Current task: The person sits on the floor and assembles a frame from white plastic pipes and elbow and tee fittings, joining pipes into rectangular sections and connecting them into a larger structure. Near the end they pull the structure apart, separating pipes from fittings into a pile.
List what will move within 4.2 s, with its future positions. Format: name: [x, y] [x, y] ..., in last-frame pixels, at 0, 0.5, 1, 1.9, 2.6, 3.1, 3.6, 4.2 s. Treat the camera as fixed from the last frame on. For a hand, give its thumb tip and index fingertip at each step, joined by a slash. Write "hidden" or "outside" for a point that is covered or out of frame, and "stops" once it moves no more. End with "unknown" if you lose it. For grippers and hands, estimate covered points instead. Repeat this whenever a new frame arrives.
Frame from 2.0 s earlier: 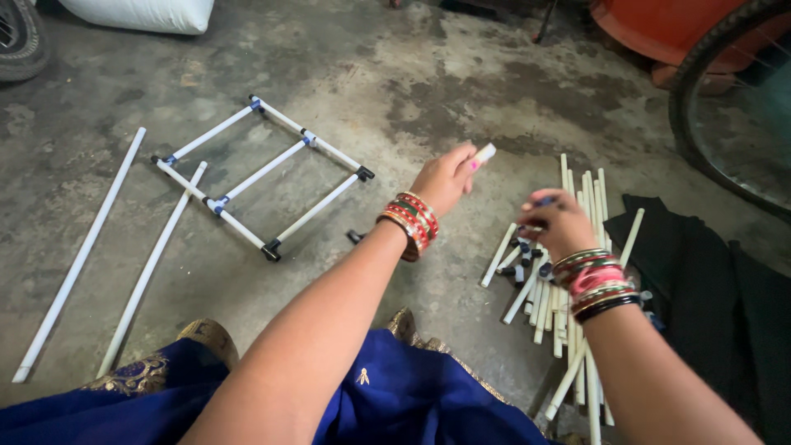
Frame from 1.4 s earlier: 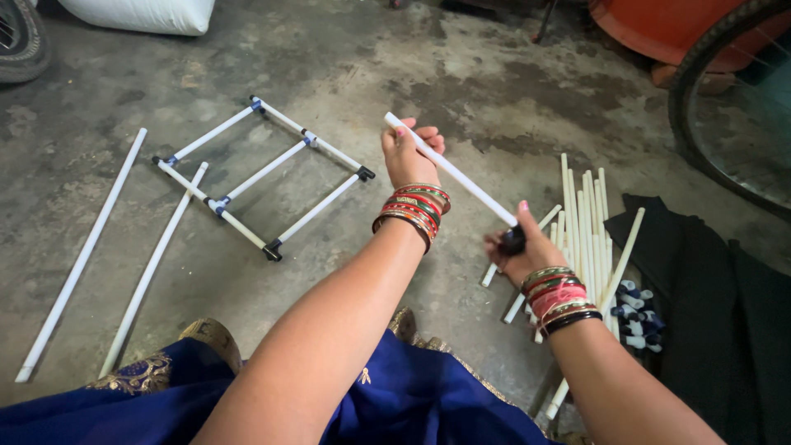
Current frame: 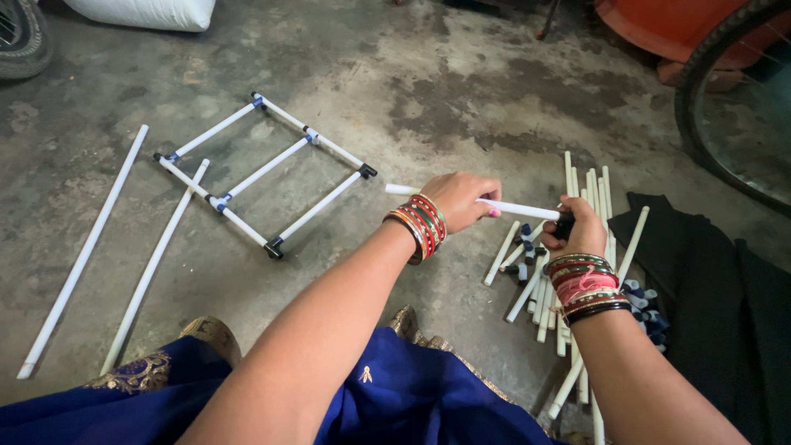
short white pipe: [473, 201] [479, 198] [490, 213] [499, 216] [502, 214] [463, 172] [506, 204] [511, 214]
black plastic fitting: [565, 224] [570, 226] [579, 219] [594, 227] [595, 239] [623, 265] [631, 308] [551, 275]
left hand: [496, 208]/[489, 202] [493, 205]/[485, 198] [496, 209]/[488, 210] [488, 207]/[481, 219] [477, 208]/[473, 202] [447, 162]/[444, 189] [489, 202]/[477, 218] [494, 213]/[481, 229]
right hand: [568, 197]/[568, 207] [572, 199]/[571, 207] [581, 192]/[588, 206] [600, 198]/[603, 215] [602, 210]/[604, 228] [653, 251]/[626, 265] [649, 295]/[636, 298] [567, 266]/[561, 268]

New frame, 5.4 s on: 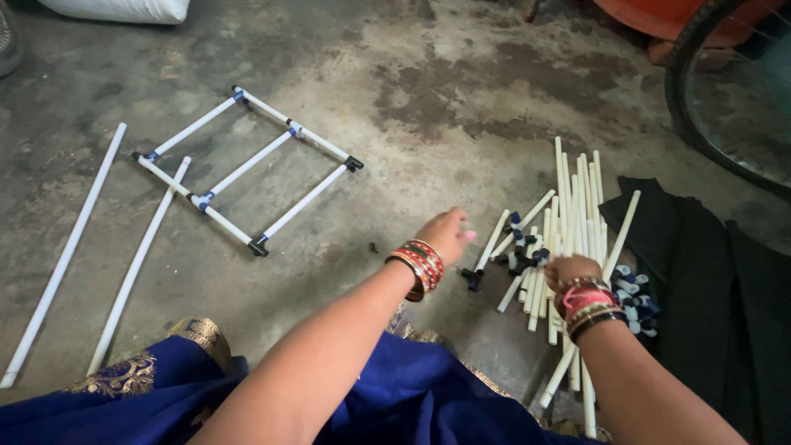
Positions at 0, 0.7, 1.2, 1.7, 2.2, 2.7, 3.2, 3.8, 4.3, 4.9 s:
white pipe frame with fittings: [248, 164] [248, 164] [253, 165] [358, 88] [488, 98] [439, 92] [461, 86] [455, 175] [427, 218] [401, 238]
short white pipe: [194, 126] [194, 126] [194, 126] [281, 39] [433, 99] [328, 78] [325, 54] [425, 25] [456, 67] [400, 90]
blue, white and black fitting: [145, 157] [145, 157] [145, 157] [215, 84] [378, 146] hidden hidden [287, 63] [327, 41] [243, 64]
blue, white and black fitting: [237, 93] [237, 93] [237, 93] outside [484, 51] [358, 10] outside outside [584, 79] [528, 95]
left hand: [473, 233]/[464, 217] [299, 221]/[292, 212] [290, 224]/[292, 219] [399, 185]/[399, 180] [451, 199]/[457, 149] [328, 146]/[294, 135] [329, 136]/[330, 152] [351, 72]/[344, 73] [349, 66]/[331, 22] [437, 105]/[435, 78]
right hand: [555, 282]/[556, 285] [518, 239]/[534, 222] [483, 218]/[494, 203] [450, 186]/[438, 191] [511, 141]/[502, 148] [573, 125]/[552, 156] [565, 158]/[551, 170] [576, 88]/[614, 66] [584, 102]/[559, 128] [531, 117]/[513, 149]

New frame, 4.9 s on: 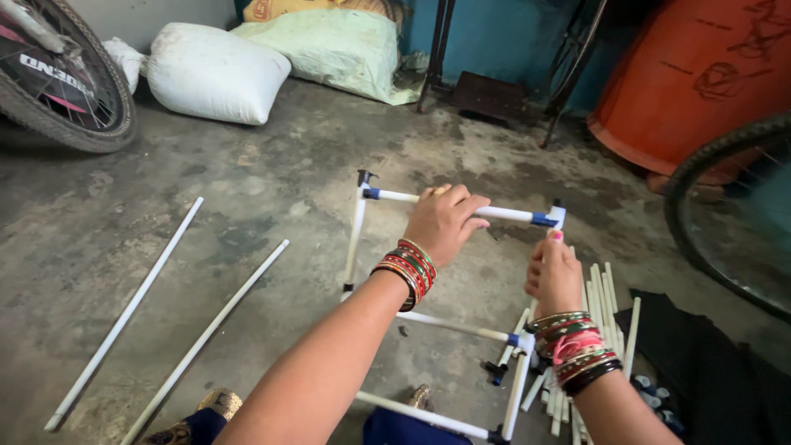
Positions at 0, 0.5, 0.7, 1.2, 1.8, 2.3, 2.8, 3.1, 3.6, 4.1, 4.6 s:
white pipe frame with fittings: [445, 324] [433, 333] [436, 325] [456, 310] [452, 311] [483, 321] [480, 320] [469, 315] [450, 311] [450, 311] [473, 316]
short white pipe: [457, 206] [446, 215] [464, 211] [489, 211] [481, 209] [548, 233] [539, 238] [574, 231] [684, 236] [604, 356] hidden
blue, white and black fitting: [366, 187] [349, 200] [374, 191] [414, 183] [400, 187] [462, 181] [456, 181] [432, 180] [393, 187] [391, 187] [427, 189]
blue, white and black fitting: [552, 216] [545, 222] [558, 229] [571, 227] [580, 234] [651, 279] [646, 276] [624, 258] [580, 238] [575, 236] [619, 254]
left hand: [483, 219]/[482, 199] [464, 214]/[456, 212] [449, 210]/[448, 193] [423, 213]/[391, 185] [408, 189]/[403, 184] [465, 183]/[471, 176] [457, 184]/[464, 176] [433, 181]/[441, 175] [397, 188]/[400, 178] [392, 191]/[396, 183] [421, 197]/[415, 178]
right hand: [555, 233]/[539, 257] [548, 240]/[535, 264] [558, 245]/[542, 263] [578, 239]/[556, 267] [577, 245]/[589, 237] [525, 226]/[518, 208] [524, 237]/[521, 224] [547, 226]/[563, 225] [653, 228]/[675, 236] [590, 327]/[605, 337] [550, 200]/[557, 187]

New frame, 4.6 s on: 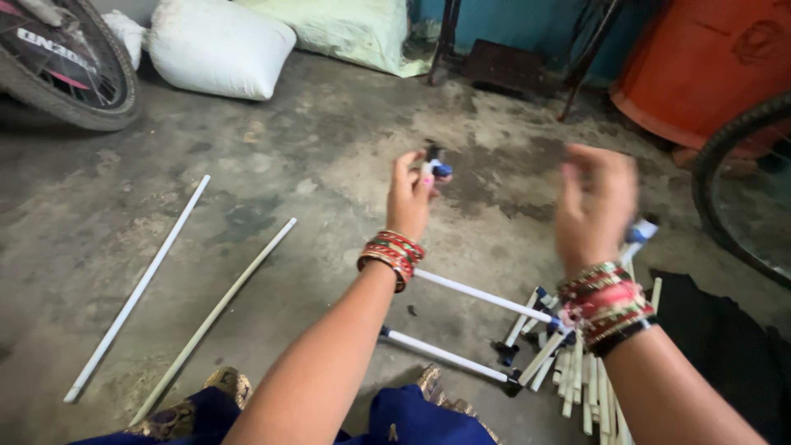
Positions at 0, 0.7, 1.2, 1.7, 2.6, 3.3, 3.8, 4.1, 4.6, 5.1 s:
white pipe frame with fittings: [482, 297] [497, 301] [501, 303] [501, 304] [502, 312] [511, 311] [508, 310] [508, 308] [507, 308] [508, 314]
blue, white and black fitting: [435, 164] [474, 159] [481, 158] [483, 154] [492, 160] [504, 157] [501, 156] [493, 155] [495, 159] [496, 162]
blue, white and black fitting: [640, 232] [674, 247] [693, 267] [694, 271] [717, 338] [725, 313] [726, 329] [722, 305] [712, 302] [712, 288]
left hand: [428, 173]/[422, 153] [472, 179]/[469, 175] [476, 179]/[477, 175] [473, 180]/[472, 178] [477, 182]/[480, 173] [487, 182]/[494, 173] [487, 185]/[494, 167] [483, 188]/[488, 168] [477, 185]/[484, 169] [477, 195]/[483, 176]
right hand: [567, 175]/[575, 160] [488, 144]/[478, 137] [484, 148]/[481, 136] [472, 157]/[481, 147] [478, 176]/[475, 154] [489, 172]/[506, 149] [497, 162]/[496, 146] [497, 142]/[509, 141] [488, 150]/[501, 146] [480, 162]/[496, 155]

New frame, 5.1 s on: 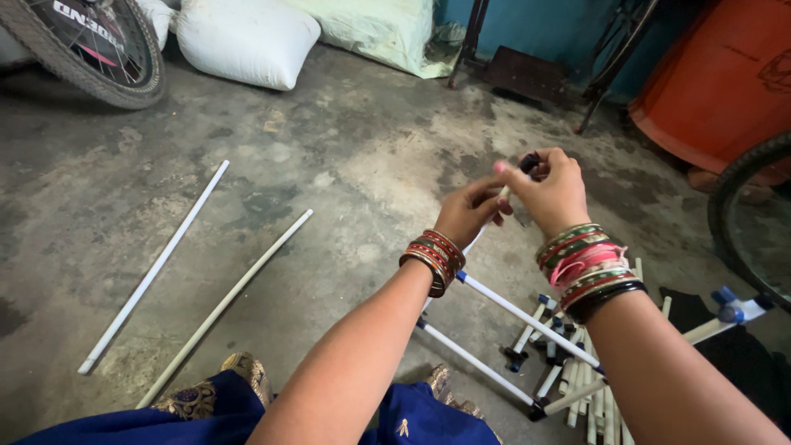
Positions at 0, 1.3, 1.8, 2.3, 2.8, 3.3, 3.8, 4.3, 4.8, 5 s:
white pipe frame with fittings: [525, 319] [516, 313] [455, 272] [455, 272] [504, 238] stops
blue, white and black fitting: [526, 167] [640, 159] hidden hidden hidden hidden hidden hidden hidden hidden
blue, white and black fitting: [738, 308] [713, 291] [601, 228] [584, 209] [588, 218] [581, 232] [584, 241] [592, 241] [586, 231] [580, 232]
left hand: [503, 199]/[510, 180] [471, 192]/[480, 171] [403, 159]/[404, 138] [549, 259]/[533, 229] [517, 245]/[538, 235] [531, 259]/[538, 245] [524, 257]/[536, 247] [533, 263]/[536, 250] stops
right hand: [511, 165]/[527, 160] [649, 137]/[644, 128] [640, 216]/[637, 218] [583, 211]/[585, 203] [598, 219]/[593, 201] [582, 216]/[586, 221] [587, 229]/[601, 217] [584, 235]/[589, 224] [580, 227]/[596, 232] [591, 235]/[588, 218]

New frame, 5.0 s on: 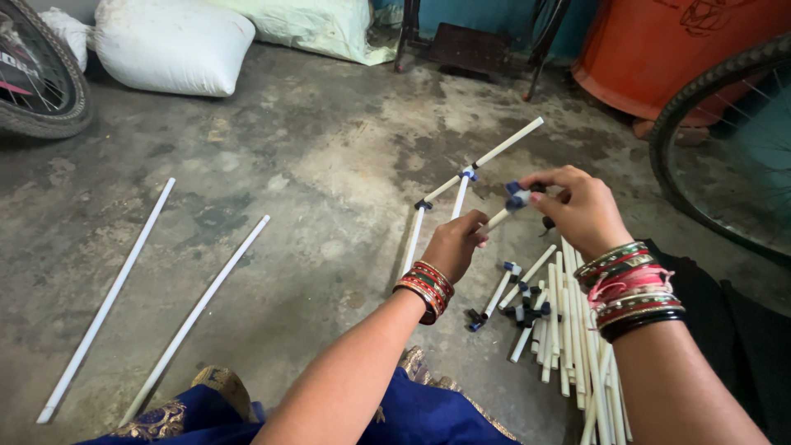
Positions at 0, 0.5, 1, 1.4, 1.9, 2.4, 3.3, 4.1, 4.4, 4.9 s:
white pipe frame with fittings: [455, 220] [453, 213] [458, 214] [458, 213] [458, 215] [459, 207] [465, 197] [478, 175] [466, 182] [471, 176]
blue, white and black fitting: [520, 197] [591, 179] [577, 316] [563, 311] hidden hidden hidden hidden hidden hidden
left hand: [482, 232]/[484, 220] [475, 228]/[477, 219] [479, 232]/[483, 221] [485, 231]/[477, 227] [480, 240]/[466, 235] [468, 244]/[458, 224] [491, 246]/[480, 230] [488, 237]/[480, 221] stops
right hand: [531, 198]/[527, 182] [600, 190]/[598, 182] [583, 313]/[576, 314] [579, 289]/[588, 295] [515, 199]/[506, 198] [561, 191]/[549, 192] [571, 183]/[559, 203] [588, 169]/[572, 201] [574, 194]/[557, 206] [581, 191]/[565, 204]

